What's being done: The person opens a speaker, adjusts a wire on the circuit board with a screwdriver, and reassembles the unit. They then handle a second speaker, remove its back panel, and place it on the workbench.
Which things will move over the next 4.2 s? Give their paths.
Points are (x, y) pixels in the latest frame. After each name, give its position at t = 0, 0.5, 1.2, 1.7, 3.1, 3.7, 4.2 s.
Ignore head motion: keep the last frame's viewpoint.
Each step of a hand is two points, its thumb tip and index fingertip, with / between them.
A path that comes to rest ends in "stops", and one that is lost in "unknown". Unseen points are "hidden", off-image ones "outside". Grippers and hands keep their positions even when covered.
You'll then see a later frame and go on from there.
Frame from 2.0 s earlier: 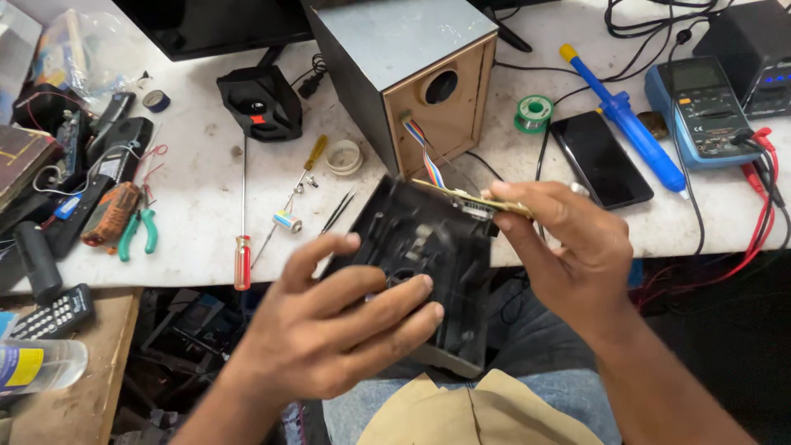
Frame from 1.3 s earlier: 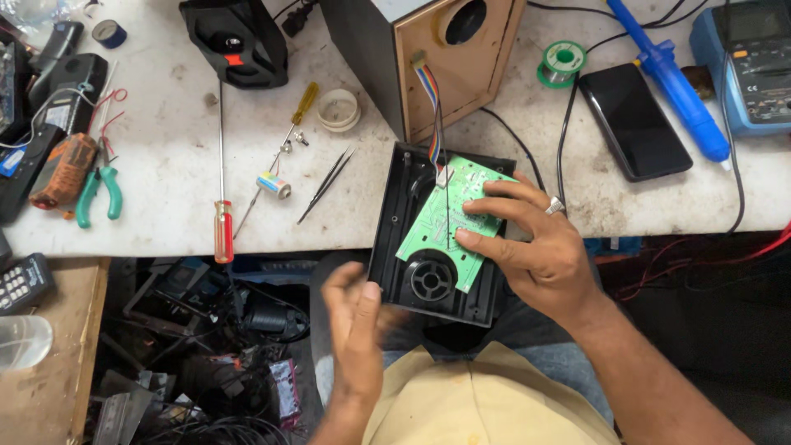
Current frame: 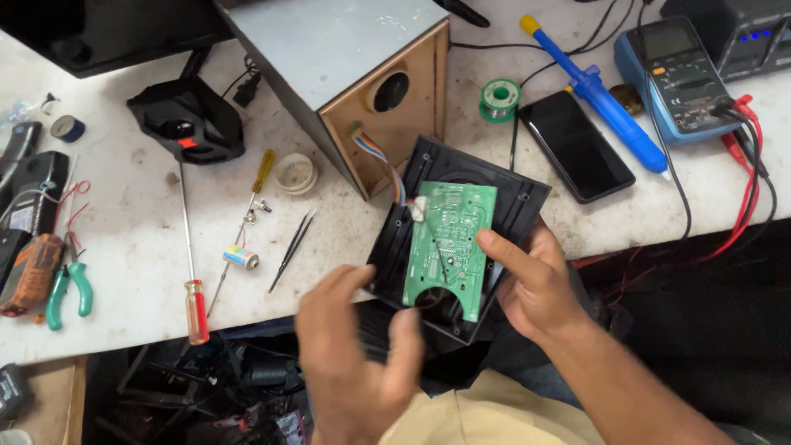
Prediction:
black plastic speaker panel: (457, 237) (469, 245) (455, 229) (461, 219) (478, 229) (469, 236) (461, 239)
green circuit board: (450, 245) (472, 232) (462, 226) (460, 219) (456, 216) (463, 219) (457, 221)
left hand: (407, 319)/(358, 273) (495, 294)/(439, 224) (482, 285)/(434, 221) (475, 281)/(429, 221) (478, 277)/(438, 215) (488, 286)/(444, 227) (485, 281)/(439, 233)
right hand: (486, 235)/(481, 198) (536, 224)/(506, 195) (489, 231)/(488, 196) (481, 232)/(485, 196) (544, 222)/(505, 205) (545, 220)/(499, 197) (467, 234)/(470, 205)

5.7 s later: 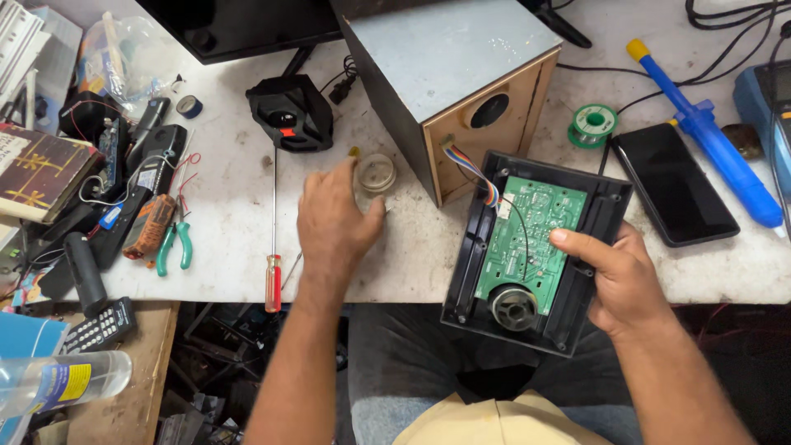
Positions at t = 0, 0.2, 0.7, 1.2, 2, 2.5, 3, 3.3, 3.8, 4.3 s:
black plastic speaker panel: (535, 253) (540, 255) (537, 252) (532, 256) (514, 260) stops
green circuit board: (531, 242) (535, 244) (530, 243) (524, 247) (510, 250) stops
yellow-handled screwdriver: (302, 253) (302, 253) (302, 253) (302, 253) (302, 253) (302, 223) (268, 208) (187, 174) (214, 305) (309, 283)
small round white cap: (374, 174) (378, 171) (364, 177) (350, 182) (357, 194) stops
left hand: (380, 196)/(353, 159) (384, 188)/(358, 150) (384, 245)/(411, 199) (365, 204)/(341, 171) (302, 227)/(290, 219) (299, 220)/(297, 216) (270, 199)/(265, 202) (211, 197)/(224, 184) (296, 291)/(266, 274) (396, 272)/(369, 256)
right hand: (559, 238)/(552, 216) (562, 239)/(554, 216) (554, 237)/(547, 214) (547, 242)/(541, 220) (530, 236)/(589, 172) (420, 245)/(417, 253) (422, 251)/(419, 260) (398, 246)/(404, 254) (454, 280)/(453, 263) (530, 276)/(539, 259)

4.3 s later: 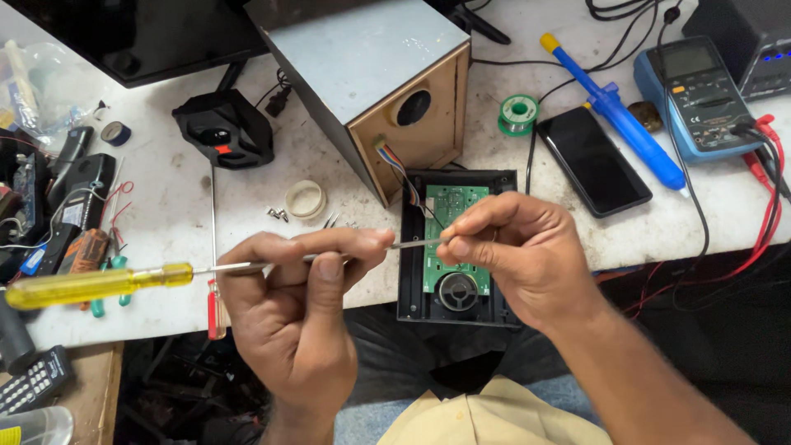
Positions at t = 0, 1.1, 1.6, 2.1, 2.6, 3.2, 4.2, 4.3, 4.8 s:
black plastic speaker panel: (459, 247) (461, 250) (470, 238) (498, 195) (497, 201) (502, 200) stops
green circuit board: (452, 229) (459, 238) (467, 231) (491, 188) (489, 194) (494, 196) stops
yellow-handled screwdriver: (222, 268) (356, 224) (402, 189) (424, 178) (436, 170) (465, 176) (497, 149) (508, 162) (514, 143)
left hand: (325, 256)/(294, 242) (355, 241)/(341, 232) (404, 207)/(387, 196) (416, 207)/(393, 196) (426, 202)/(405, 191) (484, 169)/(465, 158) (501, 153)/(506, 134) (514, 159)/(512, 138) (507, 145)/(500, 120)
right hand: (463, 247)/(467, 230) (478, 203)/(511, 172) (490, 195)/(500, 174) (533, 165)/(555, 141) (503, 178)/(540, 140) (505, 181)/(545, 141) stops

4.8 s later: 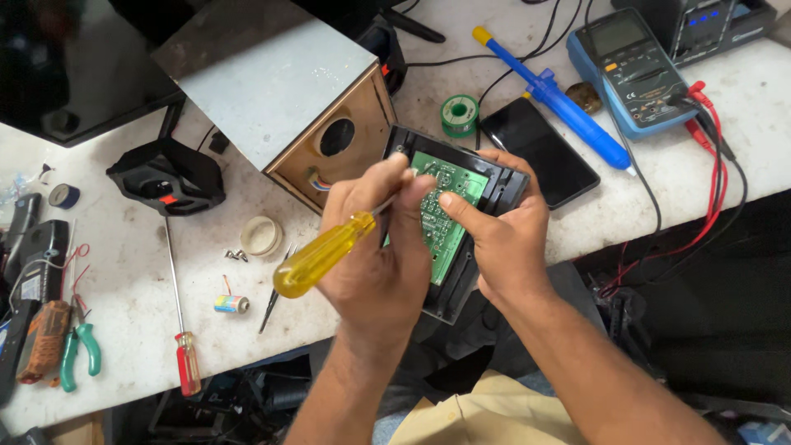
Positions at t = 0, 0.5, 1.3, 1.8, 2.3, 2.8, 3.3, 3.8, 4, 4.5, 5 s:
black plastic speaker panel: (442, 225) (427, 221) (421, 233) (421, 233) (416, 233) (411, 239) (405, 237) (414, 236) (421, 234) stops
green circuit board: (439, 216) (429, 222) (422, 220) (416, 222) (412, 223) (410, 228) (401, 229) (411, 228) (417, 226) (444, 231) (436, 211)
yellow-handled screwdriver: (373, 214) (377, 203) (387, 174) (346, 196) (326, 188) (316, 189) (261, 253) (255, 256) (300, 266) (452, 180) (442, 164)
left hand: (410, 183)/(391, 164) (415, 141)/(329, 111) (367, 175)/(330, 124) (330, 189)/(284, 150) (324, 183)/(276, 137) (334, 199)/(274, 139) (276, 264)/(272, 252) (277, 263)/(272, 258) (344, 261)/(339, 251) (452, 194)/(450, 182) (439, 200)/(439, 167)
right hand: (440, 197)/(476, 155) (440, 199)/(467, 161) (430, 202)/(461, 167) (426, 203)/(458, 166) (420, 203)/(450, 167) (405, 206)/(433, 170) (426, 214)/(442, 178) (438, 219)/(458, 173) (441, 216)/(460, 172) (452, 214)/(468, 171) (450, 212)/(463, 172)

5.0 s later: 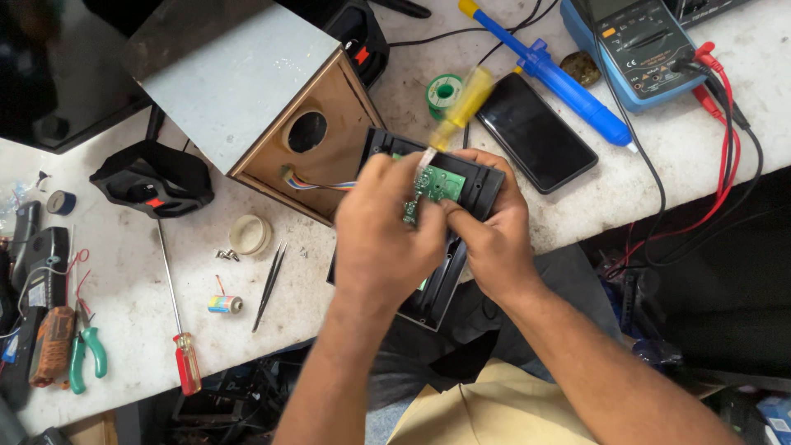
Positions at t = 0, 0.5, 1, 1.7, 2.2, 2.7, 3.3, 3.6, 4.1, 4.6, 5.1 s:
black plastic speaker panel: (418, 229) (415, 232) (416, 231) (418, 231) (417, 234) (393, 251) (386, 272) stops
green circuit board: (429, 204) (419, 222) (420, 224) (420, 225) (418, 225) (398, 237) (393, 246) stops
yellow-handled screwdriver: (428, 156) (343, 247) (357, 242) (322, 222) (316, 224) (268, 317) (327, 372) (249, 385) (225, 392) (239, 380) (259, 358)
left hand: (426, 195)/(424, 159) (393, 216)/(380, 209) (402, 213)/(395, 209) (380, 202)/(365, 202) (374, 203)/(359, 204) (334, 300)/(322, 296) (365, 347)/(363, 353) (326, 352)/(309, 342) (325, 348)/(299, 342) (331, 336)/(315, 334) (344, 320)/(334, 326)
right hand: (443, 204)/(456, 161) (449, 185)/(450, 158) (448, 184)/(450, 159) (447, 185)/(452, 160) (447, 186)/(450, 162) (418, 206)/(446, 150) (430, 252)/(433, 232) (423, 328)/(409, 298) (423, 302)/(420, 287) (426, 295)/(422, 280) (426, 289)/(425, 273)

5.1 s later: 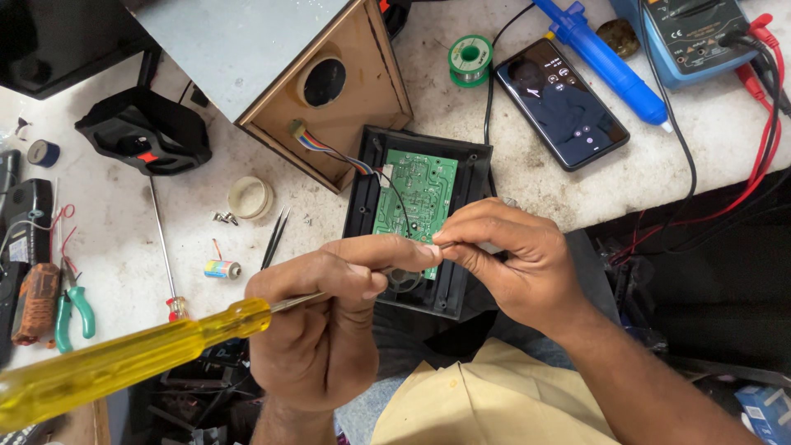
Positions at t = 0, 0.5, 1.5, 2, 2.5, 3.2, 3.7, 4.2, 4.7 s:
yellow-handled screwdriver: (277, 308) (308, 278) (444, 77) (436, 76) (391, 68) (395, 62) (443, 70) (441, 68) (430, 65)
left hand: (369, 274)/(359, 280) (394, 241)/(382, 236) (458, 106)/(444, 100) (455, 103)/(435, 94) (426, 82)/(408, 83) (426, 88)/(409, 89) (455, 104)/(440, 98) (454, 102)/(439, 96) (443, 94)/(431, 87)
right hand: (444, 254)/(445, 238) (441, 241)/(443, 227) (445, 152)/(443, 134) (443, 174)/(444, 144) (444, 162)/(446, 144) (446, 166)/(447, 132) (445, 155)/(444, 139) (445, 157)/(442, 144) (458, 173)/(440, 136)

